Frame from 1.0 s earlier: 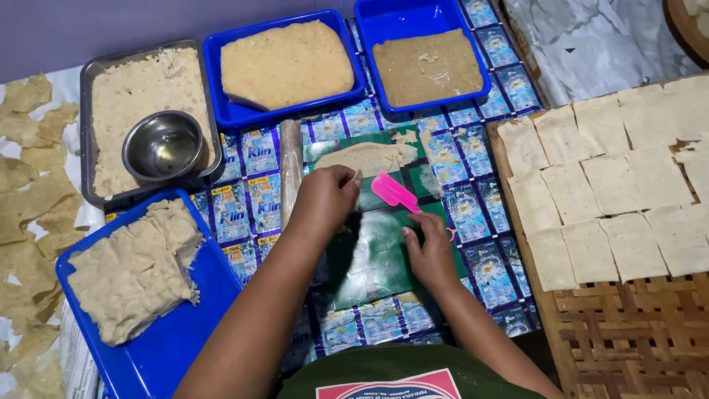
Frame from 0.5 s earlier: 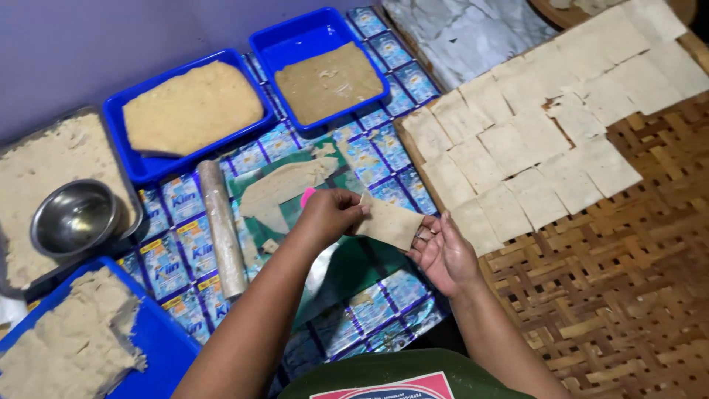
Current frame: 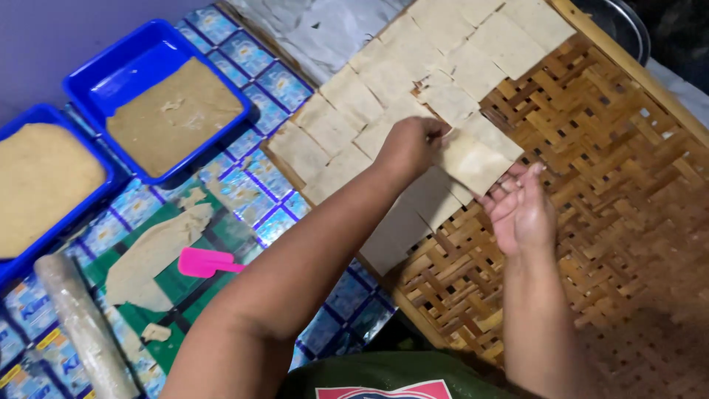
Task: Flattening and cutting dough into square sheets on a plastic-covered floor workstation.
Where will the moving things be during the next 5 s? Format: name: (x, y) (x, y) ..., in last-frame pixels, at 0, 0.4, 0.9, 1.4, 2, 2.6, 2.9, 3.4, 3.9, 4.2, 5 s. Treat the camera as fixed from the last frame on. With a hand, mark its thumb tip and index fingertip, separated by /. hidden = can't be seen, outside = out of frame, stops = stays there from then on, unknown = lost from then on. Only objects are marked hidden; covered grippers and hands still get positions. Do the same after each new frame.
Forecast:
pink plastic spatula: (208, 263) (208, 263) (208, 263) (208, 263) (214, 277) (248, 234) (232, 222) (246, 229) (176, 245) (171, 284) (169, 329)
square dough sheet: (480, 155) (525, 108) (518, 115) (517, 123) hidden hidden hidden hidden hidden hidden hidden
left hand: (443, 144)/(446, 136) (495, 90)/(499, 83) (483, 98)/(486, 97) (446, 147)/(446, 145) outside outside outside outside stops
right hand: (545, 166)/(514, 166) (585, 119)/(556, 120) (578, 120)/(549, 127) (582, 173)/(570, 164) (244, 302)/(235, 282) (268, 268)/(261, 241) (246, 243)/(252, 229) (246, 249)/(257, 249) (190, 276)/(188, 266) (204, 314)/(173, 296) (201, 343)/(172, 333)

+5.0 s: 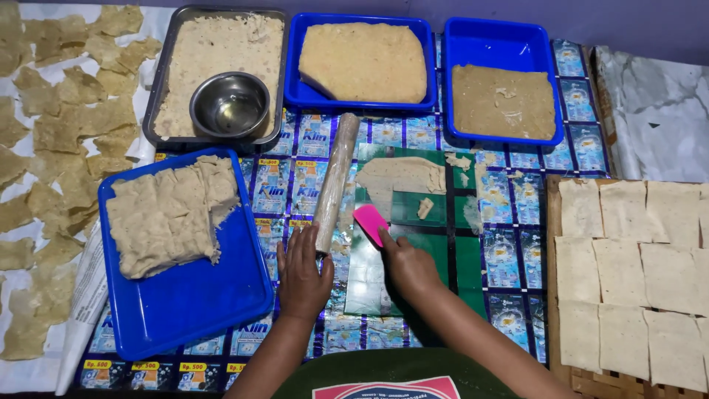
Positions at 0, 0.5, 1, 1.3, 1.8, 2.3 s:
pink plastic spatula: (372, 225) (382, 178) (372, 180) (393, 187) (396, 192) (379, 232)
right hand: (394, 257)/(381, 231) (383, 206)/(386, 182) (380, 209)/(379, 186) (415, 218)/(406, 199) (421, 202)/(421, 198) (409, 248)/(397, 238)

